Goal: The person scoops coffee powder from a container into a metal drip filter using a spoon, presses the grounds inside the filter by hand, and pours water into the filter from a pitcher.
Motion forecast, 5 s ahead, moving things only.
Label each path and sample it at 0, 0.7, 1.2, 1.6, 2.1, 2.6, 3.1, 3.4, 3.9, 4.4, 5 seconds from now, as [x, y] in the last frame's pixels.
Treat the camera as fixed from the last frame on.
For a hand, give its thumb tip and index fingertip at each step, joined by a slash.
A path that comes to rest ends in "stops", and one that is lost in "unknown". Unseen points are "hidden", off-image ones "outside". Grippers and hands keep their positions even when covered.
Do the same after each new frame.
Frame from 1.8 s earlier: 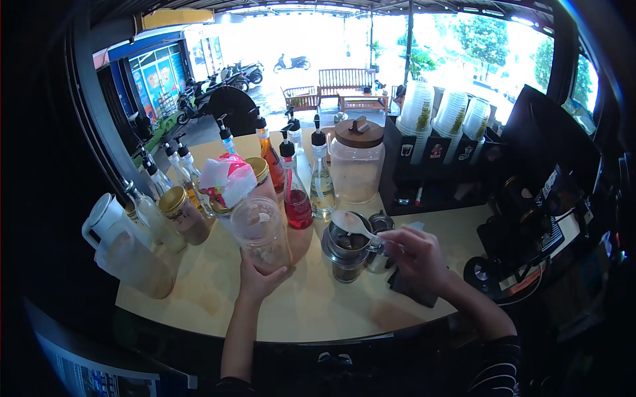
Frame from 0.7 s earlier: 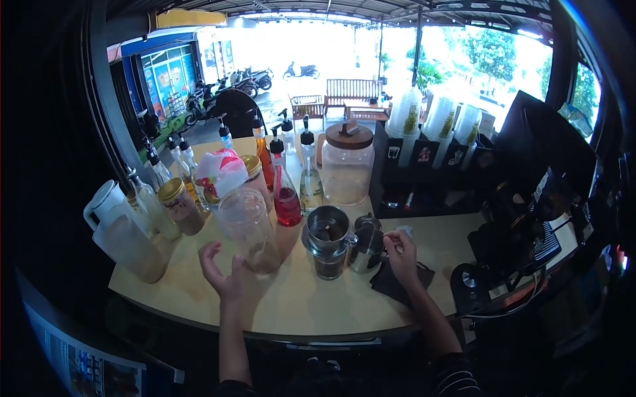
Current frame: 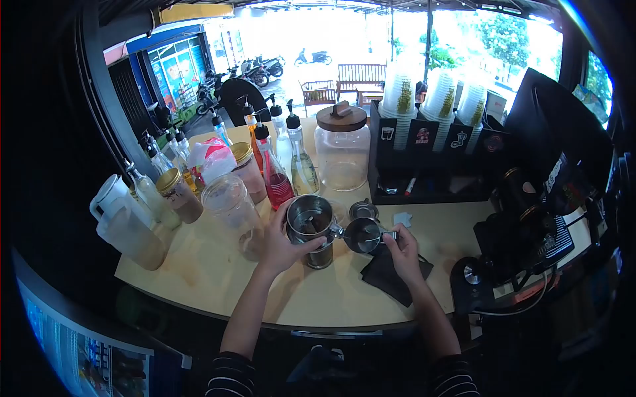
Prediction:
small steel pitcher: [364, 237] [367, 229] [319, 189] [301, 174] [286, 174] [300, 172] [314, 170] [315, 169] [359, 185] [354, 224] [353, 224]
right hand: [385, 233]/[386, 238] [395, 220]/[399, 223] [353, 174]/[367, 174] [332, 167]/[346, 163] [315, 167]/[331, 165] [326, 167]/[344, 164] [340, 162]/[353, 156] [334, 161]/[351, 157] [383, 169]/[393, 175] [372, 216]/[377, 221] [384, 241]/[388, 236]

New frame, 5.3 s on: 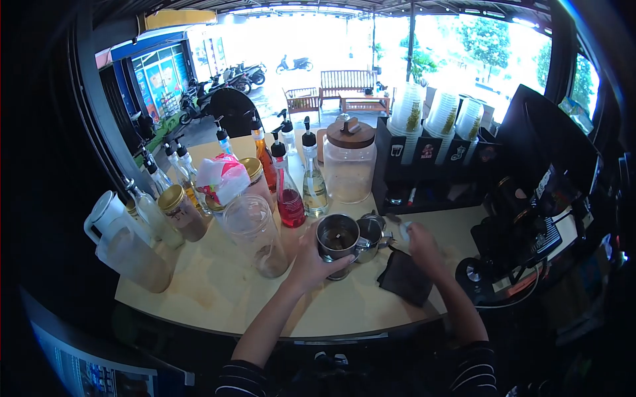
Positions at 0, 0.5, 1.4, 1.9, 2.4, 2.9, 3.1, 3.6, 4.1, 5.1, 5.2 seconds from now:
metal spoon: [399, 223] [338, 232] [331, 233] [331, 231] [333, 231] [335, 235] [335, 234] [334, 234] [334, 234] hidden hidden
right hand: [409, 233]/[409, 232] [361, 232]/[357, 228] [359, 248]/[354, 238] [361, 242]/[359, 234] [360, 235]/[359, 230] [355, 240]/[352, 232] [353, 240]/[343, 233] [351, 240]/[345, 235] [358, 238]/[352, 237] [355, 234]/[347, 227] [354, 238]/[351, 233]

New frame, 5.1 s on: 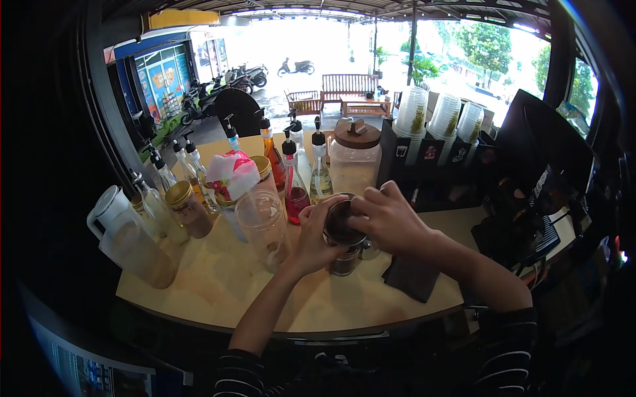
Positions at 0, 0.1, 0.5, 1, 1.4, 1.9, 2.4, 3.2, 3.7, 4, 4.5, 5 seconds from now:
metal spoon: hidden hidden hidden [348, 225] [348, 221] [354, 218] [347, 217] [345, 212] stops
left hand: [350, 247]/[346, 198] [348, 246]/[344, 197] [347, 250]/[345, 202] [353, 248]/[341, 204] [352, 245]/[336, 204] [343, 242]/[339, 196] [342, 241]/[338, 195] [338, 243]/[341, 193] [347, 240]/[329, 192] [346, 239]/[328, 191] [352, 235]/[325, 192] [353, 237]/[326, 194]
right hand: [365, 227]/[358, 220] [365, 231]/[362, 226] [366, 231]/[360, 227] [363, 230]/[356, 223] [361, 226]/[356, 217] [369, 224]/[364, 216] [365, 222]/[357, 213] [364, 217]/[359, 214] [363, 222]/[359, 208] [366, 215]/[360, 204] [364, 226]/[358, 210] [362, 232]/[357, 210]

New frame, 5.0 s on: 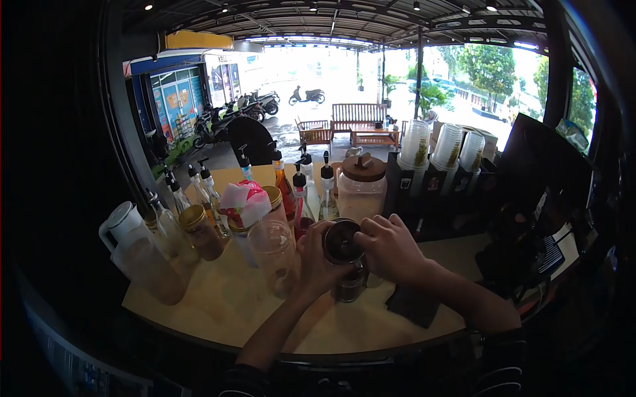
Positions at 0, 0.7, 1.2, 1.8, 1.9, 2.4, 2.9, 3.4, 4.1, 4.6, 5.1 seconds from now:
left hand: [358, 265]/[333, 224] [353, 261]/[333, 221] [352, 260]/[329, 223] [357, 263]/[341, 223] [354, 266]/[340, 225] [346, 270]/[334, 225] [344, 268]/[332, 224] [351, 265]/[328, 226] [359, 261]/[327, 232] [357, 262]/[330, 233] [355, 266]/[334, 228]
right hand: [365, 260]/[361, 240] [362, 253]/[359, 230] [359, 247]/[359, 236] [366, 243]/[360, 235] [366, 250]/[359, 233] [357, 244]/[350, 241] [352, 236]/[353, 235] [364, 239]/[356, 234] [366, 253]/[359, 240] stops

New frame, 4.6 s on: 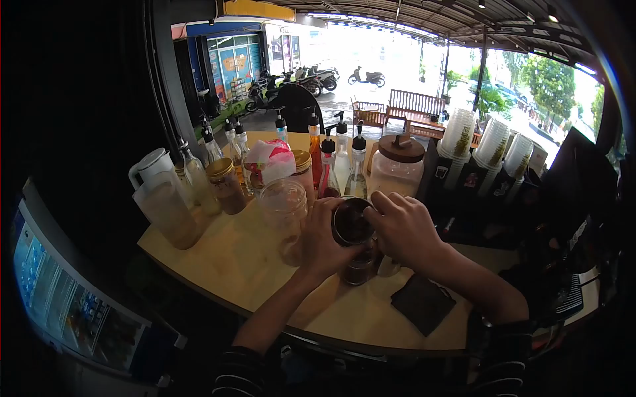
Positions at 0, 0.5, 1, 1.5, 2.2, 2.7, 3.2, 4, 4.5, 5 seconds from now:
metal drip filter: [353, 222] [355, 221] [358, 228] [359, 228] [356, 221] [355, 223] [357, 226] [362, 237] stops
metal spoon: hidden hidden hidden hidden hidden hidden [374, 222] [377, 222] [362, 214] [352, 213]
left hand: [367, 242]/[342, 202] [363, 245]/[347, 199] [355, 251]/[360, 202] [354, 251]/[360, 201] [367, 244]/[344, 199] [372, 243]/[342, 203] [372, 248]/[346, 206] [360, 255]/[345, 202] [363, 222]/[360, 219] [355, 216]/[354, 212]
right hand: [376, 234]/[374, 219] [378, 231]/[372, 216] [379, 221]/[376, 218] [376, 221]/[377, 220] [379, 225]/[375, 216] [378, 233]/[374, 221] [383, 227]/[386, 214] [381, 214]/[381, 216] [399, 235]/[396, 217] [406, 256]/[403, 260]

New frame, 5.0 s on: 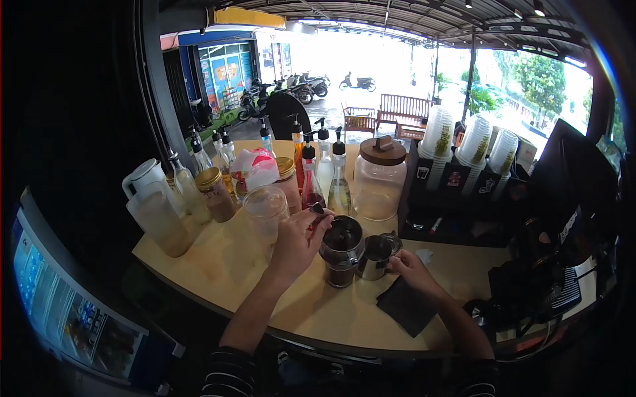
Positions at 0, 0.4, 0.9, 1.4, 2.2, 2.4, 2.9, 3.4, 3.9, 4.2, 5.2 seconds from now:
small steel pitcher: [377, 257] [389, 243] [372, 207] [349, 196] [350, 196] [352, 197] [348, 192] [349, 191] [364, 195] [354, 197] [382, 207]
metal spoon: [327, 215] [319, 212] [315, 216] [316, 217] [316, 214] [314, 213] [301, 210] [301, 212] [305, 213] [311, 214] [311, 214]
left hand: [330, 218]/[330, 214] [322, 214]/[322, 212] [315, 215]/[316, 213] [318, 217]/[319, 212] [319, 217]/[320, 212] [317, 216]/[318, 212] [297, 209]/[302, 206] [297, 211]/[302, 207] [301, 212]/[306, 209] [313, 215]/[315, 211] [310, 212]/[314, 208]
right hand: [390, 258]/[388, 261] [408, 232]/[412, 240] [387, 192]/[396, 191] [357, 184]/[375, 180] [357, 187]/[373, 180] [358, 187]/[375, 180] [357, 180]/[373, 176] [356, 179]/[372, 174] [376, 183]/[390, 175] [366, 186]/[380, 177] [393, 189]/[409, 193]

